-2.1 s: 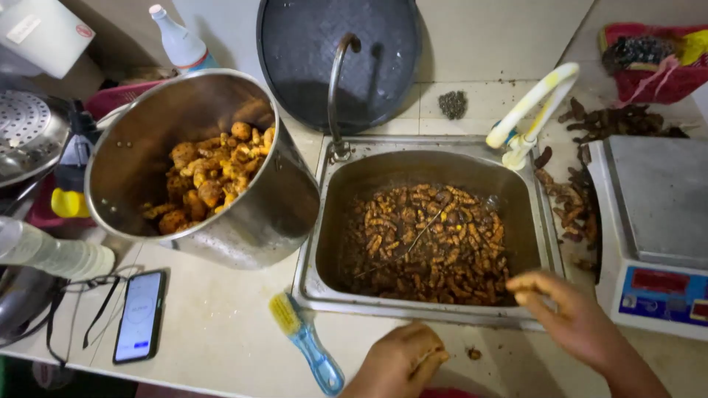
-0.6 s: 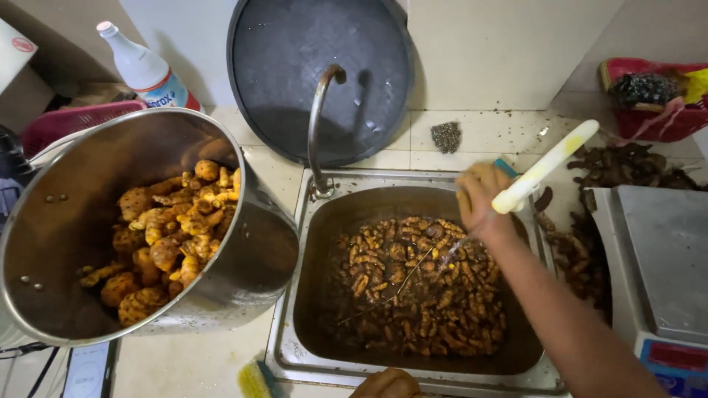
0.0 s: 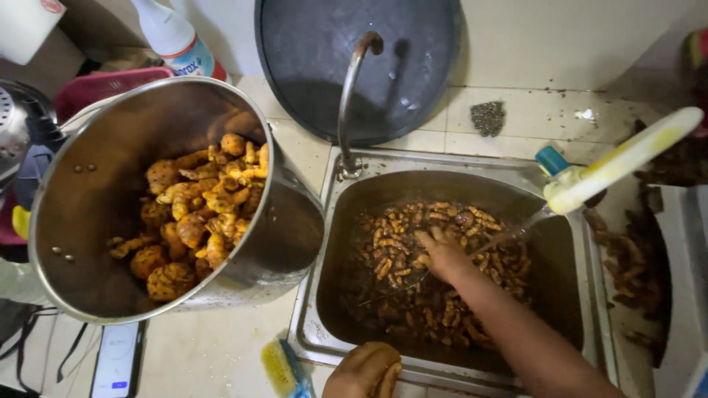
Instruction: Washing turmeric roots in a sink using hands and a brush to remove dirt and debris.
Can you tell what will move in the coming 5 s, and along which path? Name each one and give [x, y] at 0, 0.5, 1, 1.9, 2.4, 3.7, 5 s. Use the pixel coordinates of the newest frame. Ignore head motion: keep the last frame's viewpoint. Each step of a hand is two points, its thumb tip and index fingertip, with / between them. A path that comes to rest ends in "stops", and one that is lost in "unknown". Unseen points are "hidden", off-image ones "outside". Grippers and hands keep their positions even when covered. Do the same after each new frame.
blue scrub brush with yellow bristles: [288, 374] [288, 374] [288, 374] [288, 374] [280, 389] [470, 256] [486, 282]
knobby turmeric root clump: hidden [440, 261] [480, 263] [468, 262] [461, 260] [474, 266] [485, 264]
long thin pale stem: [409, 285] [433, 289] [424, 304] stops
left hand: [397, 363]/[400, 358] [420, 295]/[415, 290] [448, 303]/[447, 293] [348, 370]/[345, 362] [310, 391]/[280, 387] [467, 285]/[461, 254] [473, 306]/[473, 274]
right hand: [421, 258]/[418, 233] [435, 278]/[431, 255] [478, 240]/[472, 246] [472, 246]/[468, 247] [468, 244]/[462, 243] [481, 241]/[469, 247] [488, 239]/[486, 252]

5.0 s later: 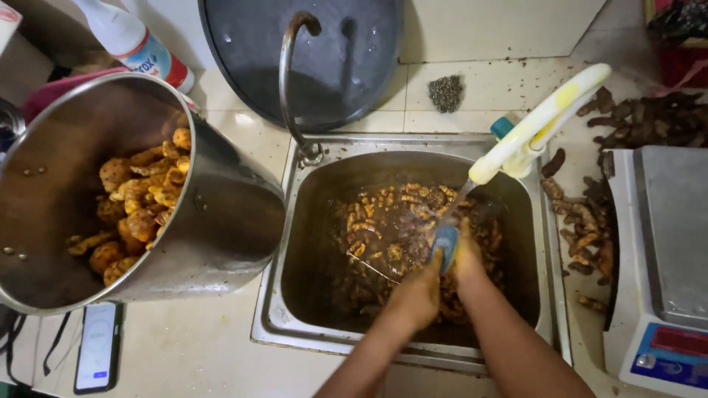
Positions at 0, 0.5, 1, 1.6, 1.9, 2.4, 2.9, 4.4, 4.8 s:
blue scrub brush with yellow bristles: [441, 254] [421, 268] [434, 270] [439, 270] [425, 219] [436, 246] [415, 210] [438, 242] [413, 220]
knobby turmeric root clump: [457, 238] [447, 229] [457, 227] [456, 226] [441, 235] [453, 225] [444, 224] [456, 234] [444, 233]
left hand: [432, 279]/[435, 248] [421, 290]/[420, 259] [428, 292]/[429, 259] [428, 291]/[431, 256] [428, 250]/[427, 215] [437, 283]/[439, 247] [416, 241]/[412, 214] [436, 269]/[434, 236] [419, 244]/[415, 216]
right hand: [457, 213]/[459, 226] [470, 207]/[439, 210] [477, 214]/[460, 222] [474, 204]/[450, 211] [436, 207]/[437, 207] [458, 204]/[453, 209] [468, 195]/[447, 210] [448, 217]/[446, 214] [447, 212]/[443, 216]

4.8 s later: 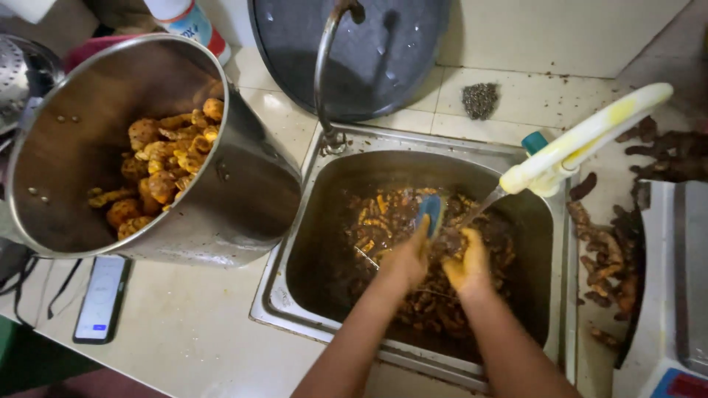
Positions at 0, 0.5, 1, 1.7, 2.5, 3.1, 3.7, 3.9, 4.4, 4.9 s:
blue scrub brush with yellow bristles: [426, 223] [423, 216] [426, 226] [432, 234] [436, 248] [409, 233] [425, 223] [436, 247] [420, 240] [419, 224]
left hand: [429, 248]/[428, 220] [426, 243]/[421, 212] [428, 251]/[426, 220] [431, 262]/[430, 230] [431, 271]/[430, 239] [405, 259]/[403, 226] [426, 244]/[422, 217] [430, 274]/[430, 241] [421, 270]/[420, 233] [422, 246]/[418, 218]
right hand: [460, 221]/[455, 224] [466, 223]/[461, 221] [461, 219]/[456, 226] [452, 221]/[444, 227] [459, 218]/[449, 223] [446, 219]/[445, 219] [458, 216]/[446, 216] [464, 214]/[452, 222] [453, 218]/[449, 219] [446, 225]/[446, 218]

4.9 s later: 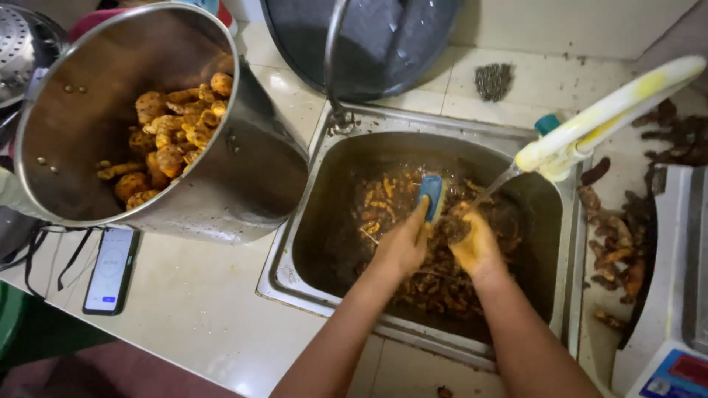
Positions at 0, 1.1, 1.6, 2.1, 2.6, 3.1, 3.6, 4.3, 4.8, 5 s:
blue scrub brush with yellow bristles: [427, 206] [453, 231] [456, 242] [436, 222] [424, 198] [440, 212] [437, 206] [437, 210] [432, 197] [441, 206]
knobby turmeric root clump: [455, 226] [471, 229] [475, 219] [461, 223] [455, 220] [463, 225] [455, 227] [462, 234] [461, 225] [465, 234]
left hand: [429, 228]/[427, 200] [448, 255]/[450, 223] [443, 271]/[451, 235] [427, 254]/[432, 216] [427, 217]/[421, 191] [435, 223]/[431, 207] [451, 182]/[443, 192] [454, 195]/[439, 200] [438, 184]/[427, 194] [448, 183]/[437, 198]
right hand: [453, 209]/[454, 202] [467, 197]/[459, 204] [484, 199]/[469, 212] [469, 206]/[459, 207] [464, 206]/[456, 203] [477, 199]/[459, 209] [472, 200]/[455, 207] [472, 205]/[458, 208] [469, 205]/[459, 210] [473, 211]/[466, 214]

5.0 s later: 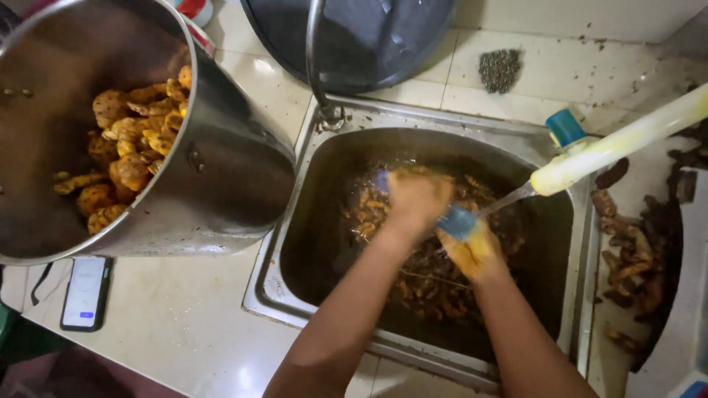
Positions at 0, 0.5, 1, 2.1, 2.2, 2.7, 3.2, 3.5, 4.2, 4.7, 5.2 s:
blue scrub brush with yellow bristles: [440, 211] [446, 217] [370, 283] [362, 266] stops
steel wool scourer: [500, 70] [500, 70] [500, 70] [502, 64] [502, 68] [460, 226] [439, 183] [458, 221] [445, 201] [442, 204] [448, 218]
knobby turmeric root clump: [465, 234] [465, 228] [465, 222] [464, 229] [462, 227] [456, 226] [450, 226] hidden hidden hidden hidden
left hand: [448, 184]/[436, 198] [460, 193]/[440, 208] [402, 240]/[389, 239] [504, 114]/[516, 67] [496, 106]/[505, 78] [477, 248]/[462, 221] [450, 187]/[441, 183] [469, 225]/[463, 211] [459, 202]/[447, 199] [459, 208]/[446, 204] [465, 217]/[453, 209]
right hand: [473, 210]/[466, 214] [473, 209]/[466, 210] [475, 205]/[466, 205] [471, 215]/[468, 212] [470, 213]/[463, 212] [463, 209]/[448, 209] [458, 210]/[446, 223] [470, 220]/[455, 222] [468, 202]/[455, 212] [459, 206]/[443, 208] [461, 201]/[449, 197]

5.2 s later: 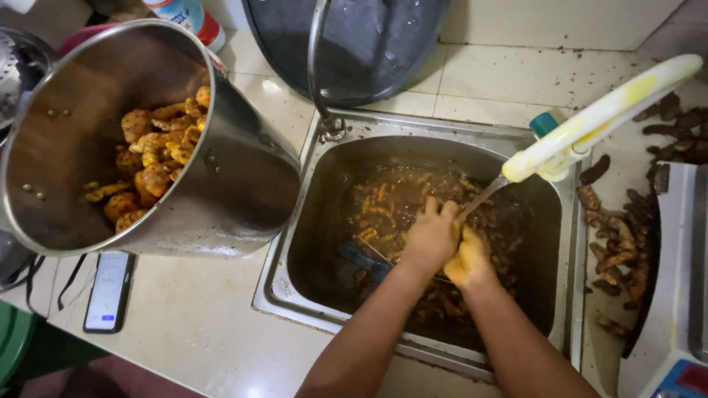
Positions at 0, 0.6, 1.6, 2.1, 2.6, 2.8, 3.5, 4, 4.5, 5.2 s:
steel wool scourer: [445, 221] [448, 225] [372, 208] stops
knobby turmeric root clump: hidden [469, 235] [481, 237] [484, 249] [473, 255] [466, 258] [469, 251] [451, 231] [460, 222] [461, 221]
left hand: [460, 218]/[449, 212] [467, 228]/[454, 217] [422, 241]/[427, 234] [434, 235]/[431, 224] [426, 254]/[424, 243] [427, 257]/[426, 248] [424, 255]/[419, 245] [448, 225]/[456, 212] [443, 203]/[452, 199] [468, 175]/[476, 209]
right hand: [457, 204]/[445, 201] [469, 212]/[464, 209] [487, 236]/[481, 237] [493, 233]/[482, 240] [476, 246]/[466, 246] [472, 246]/[464, 244] [480, 234]/[472, 229] [467, 223]/[465, 210] [474, 230]/[478, 210] [476, 201]/[484, 196]

